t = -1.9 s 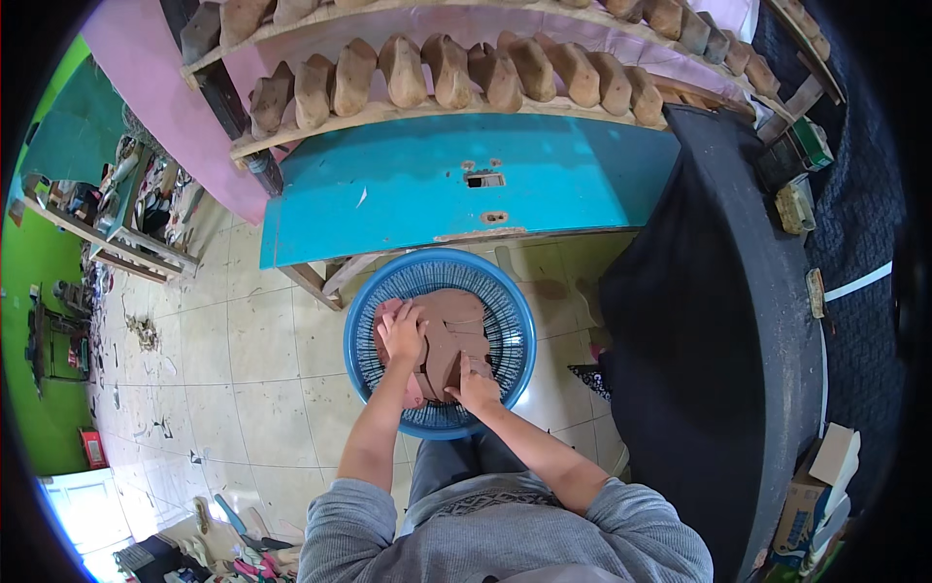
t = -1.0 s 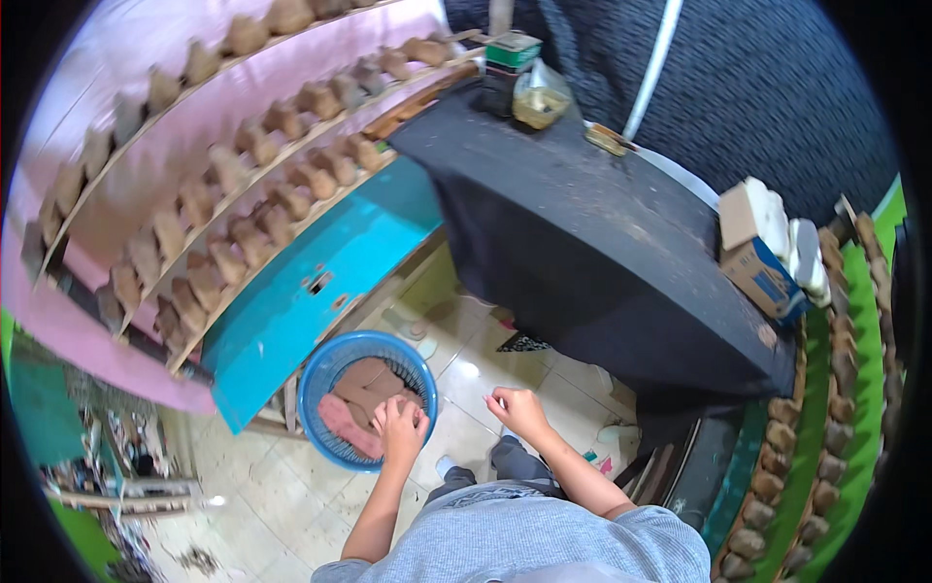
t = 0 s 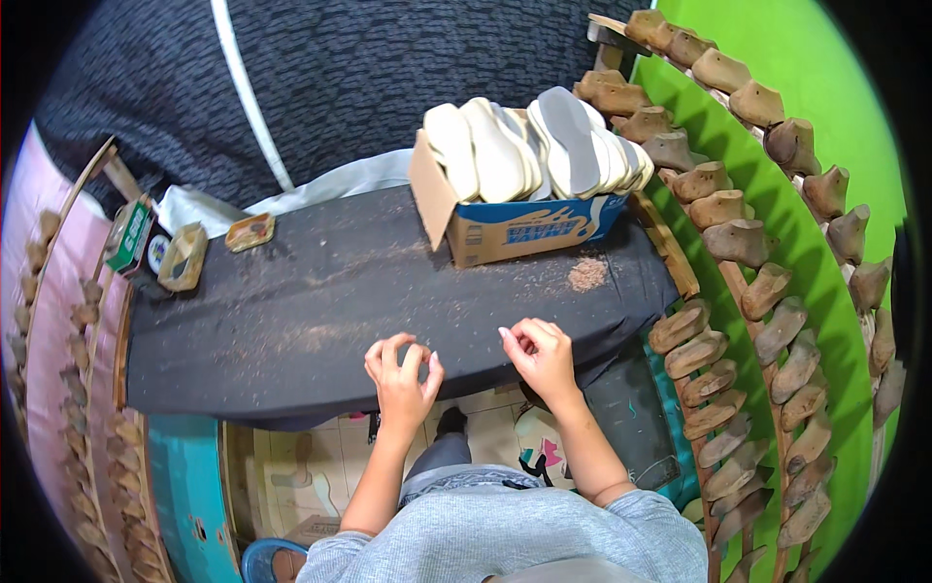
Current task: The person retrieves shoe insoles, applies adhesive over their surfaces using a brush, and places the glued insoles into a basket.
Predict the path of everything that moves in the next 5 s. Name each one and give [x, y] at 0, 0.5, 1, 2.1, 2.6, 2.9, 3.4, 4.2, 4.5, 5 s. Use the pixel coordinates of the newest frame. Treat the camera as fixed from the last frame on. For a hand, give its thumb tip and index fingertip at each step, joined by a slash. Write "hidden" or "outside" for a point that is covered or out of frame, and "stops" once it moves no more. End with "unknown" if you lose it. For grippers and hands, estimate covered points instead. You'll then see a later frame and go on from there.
brown insole with grey reverse side: [571, 138] [571, 138] [572, 134] [479, 219] [333, 242] [264, 261] [248, 271] [233, 289] [225, 297] [217, 301]
left hand: [432, 361]/[426, 358] [566, 219]/[568, 199] [582, 206]/[580, 182] [434, 304]/[432, 293] [318, 332]/[316, 322] [268, 292]/[249, 280] [221, 284]/[239, 281] [205, 303]/[229, 300] stops
right hand: [503, 332]/[517, 344] [577, 238]/[585, 249] [580, 250]/[590, 259] [487, 238]/[470, 235] [346, 283]/[344, 277] [286, 290]/[284, 285] [267, 302]/[266, 294] [258, 319]/[254, 312] [248, 315]/[248, 316] [231, 322]/[229, 277]

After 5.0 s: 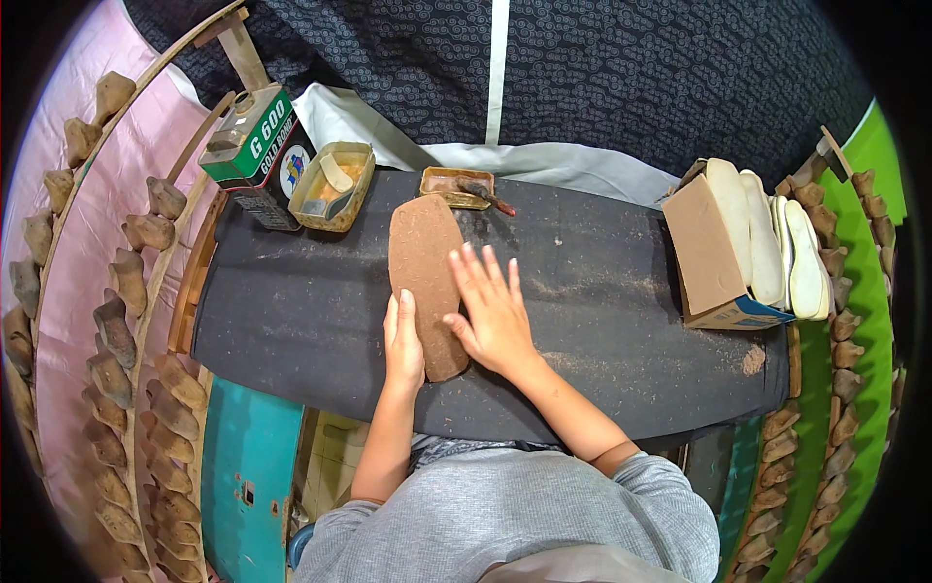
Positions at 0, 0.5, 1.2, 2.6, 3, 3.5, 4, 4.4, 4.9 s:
brown insole with grey reverse side: [428, 286] [425, 284] [432, 287] [421, 287] [405, 291] [403, 288] [423, 288] [422, 293] [432, 296]
brush with red-tipped handle: [486, 195] [486, 195] [486, 195] [486, 195] [488, 197] [494, 190] [423, 264] [422, 284] [443, 306]
left hand: [401, 291]/[416, 273] [396, 289]/[411, 272] [407, 292]/[421, 275] [391, 291]/[408, 274] [368, 297]/[412, 283] [358, 300]/[415, 285] [372, 300]/[421, 274] [364, 306]/[407, 276] [365, 307]/[411, 274]
right hand: [440, 318]/[455, 255] [450, 311]/[472, 249] [460, 282]/[486, 219] [484, 249]/[505, 208] [497, 215]/[506, 188] [495, 203]/[494, 185] [446, 307]/[444, 287] [447, 321]/[444, 300] [461, 344]/[458, 323]

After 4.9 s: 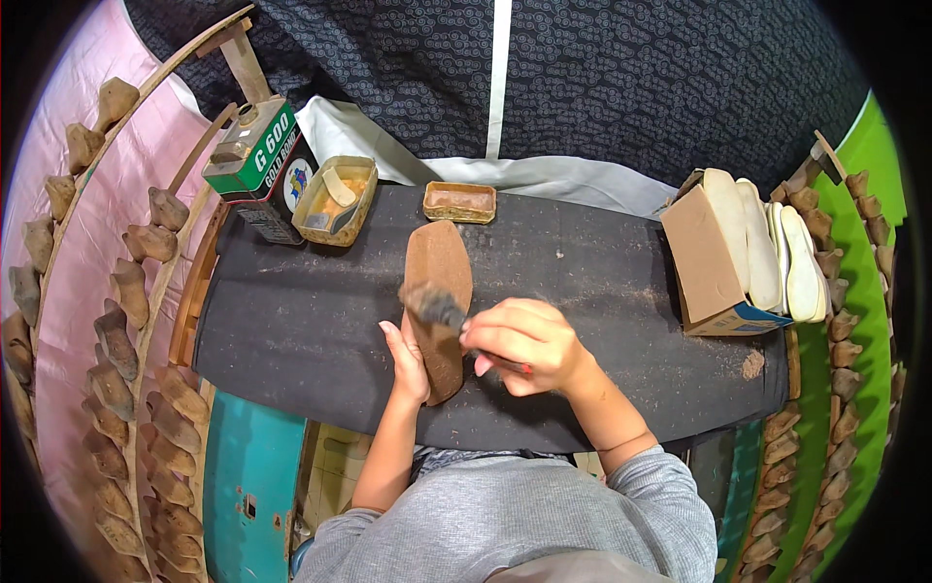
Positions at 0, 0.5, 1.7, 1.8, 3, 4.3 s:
brown insole with grey reverse side: [438, 309] [439, 302] [415, 287] [412, 287] [441, 301] [448, 303]
brush with red-tipped handle: [454, 319] [460, 300] [442, 322] [442, 329] [479, 267] [465, 294]
left hand: [372, 320]/[417, 288] [362, 320]/[415, 275] [347, 301]/[401, 269] [354, 297]/[409, 271] [394, 307]/[448, 295] [392, 314]/[433, 293]
right hand: [471, 356]/[469, 336] [471, 351]/[470, 326] [469, 369]/[461, 351] [470, 377]/[459, 360] [487, 322]/[486, 301] [473, 355]/[477, 334]

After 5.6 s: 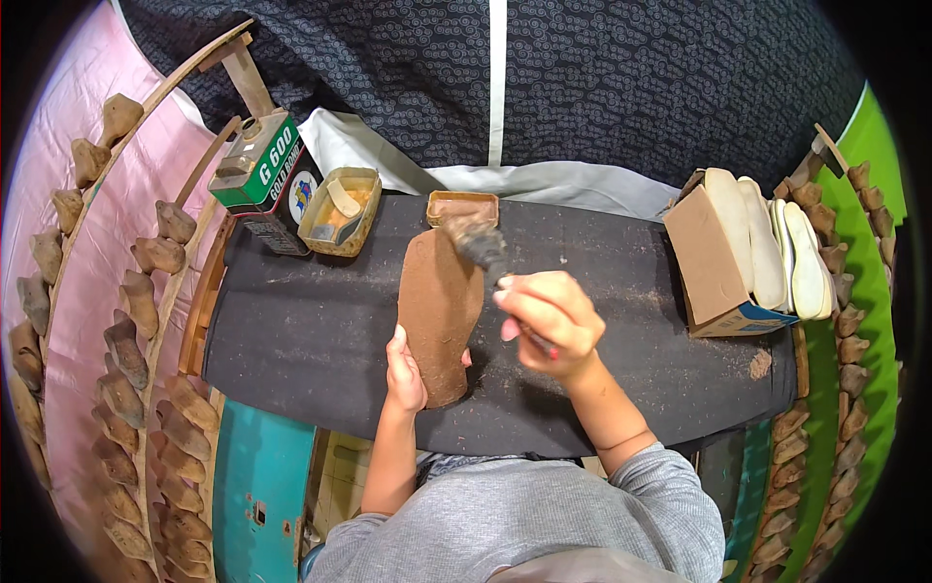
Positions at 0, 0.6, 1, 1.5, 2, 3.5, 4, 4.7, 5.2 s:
brown insole with grey reverse side: [438, 313] [439, 312] [438, 315] [438, 307] [447, 314] [419, 293] [398, 285] [408, 289] [394, 278]
brush with red-tipped handle: [491, 262] [480, 279] [476, 273] [485, 268] [495, 266] [488, 304] [453, 358] [443, 326] [442, 337]
left hand: [396, 324]/[449, 312] [391, 320]/[449, 310] [393, 321]/[444, 305] [390, 315]/[451, 308] [396, 320]/[453, 313] [377, 299]/[430, 287] [360, 293]/[407, 276] [365, 291]/[415, 266] [347, 287]/[402, 251]
right hand: [501, 311]/[500, 289] [481, 333]/[487, 314] [475, 328]/[481, 312] [486, 319]/[495, 300] [495, 311]/[504, 292] [496, 344]/[504, 321] [470, 383]/[465, 369] [456, 376]/[455, 358] [462, 388]/[458, 370]

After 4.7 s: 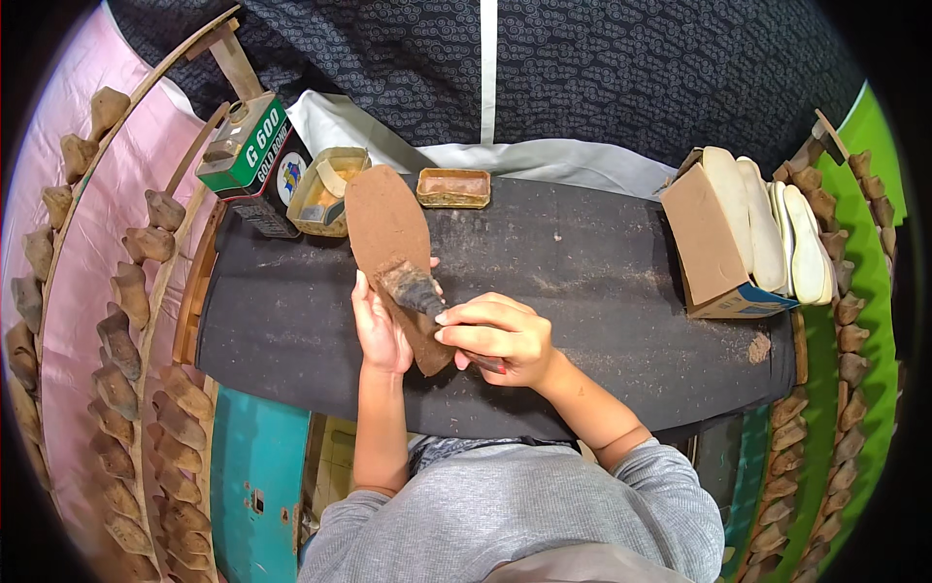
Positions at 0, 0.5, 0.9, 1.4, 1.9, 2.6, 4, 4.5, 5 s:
brown insole with grey reverse side: [396, 267] [381, 256] [370, 247] [366, 248] [355, 255] [359, 257] [370, 264] [363, 255] [354, 257]
brush with red-tipped handle: [430, 303] [429, 315] [434, 326] [441, 341] [445, 360] [444, 367] [460, 325] [443, 319] [453, 323]
left hand: [352, 270]/[403, 243] [333, 266]/[389, 229] [325, 263]/[383, 223] [321, 267]/[372, 223] [313, 271]/[364, 226] [318, 271]/[368, 226] [327, 274]/[367, 231] [321, 274]/[360, 229] [313, 276]/[354, 228]
right hand: [445, 355]/[443, 337] [451, 368]/[446, 349] [452, 374]/[448, 355] [457, 377]/[450, 357] [464, 392]/[456, 375] [473, 394]/[457, 386] [474, 364]/[471, 345] [458, 363]/[455, 344] [470, 354]/[470, 340]

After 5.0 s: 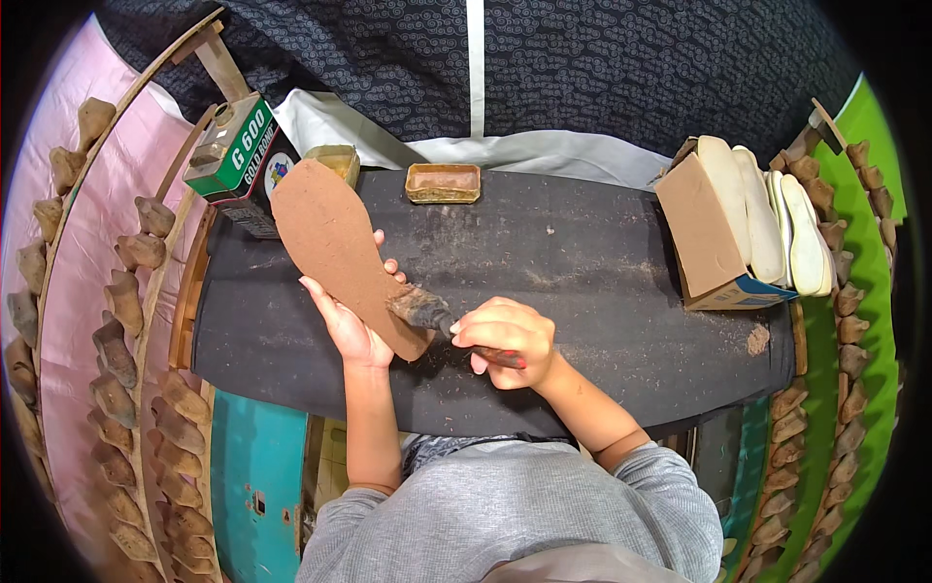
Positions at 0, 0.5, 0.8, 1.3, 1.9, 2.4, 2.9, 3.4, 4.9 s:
brown insole with grey reverse side: [342, 257] [325, 257] [317, 260] [315, 266] [319, 264] [322, 263] [328, 263] [362, 257] [426, 285]
brush with red-tipped handle: [443, 322] [444, 355] [465, 320] [464, 329] [448, 340] [447, 356] [460, 331] [441, 366] [445, 298]
left hand: [302, 278]/[342, 228] [282, 280]/[314, 224] [279, 282]/[309, 227] [276, 283]/[305, 229] unknown
right hand: [461, 354]/[460, 340] [465, 387]/[461, 375] [485, 349]/[472, 336] [482, 356]/[479, 344] [471, 365]/[464, 355] [476, 367]/[465, 361] [484, 350]/[473, 339] [458, 397]/[453, 384] [459, 337]/[458, 320]

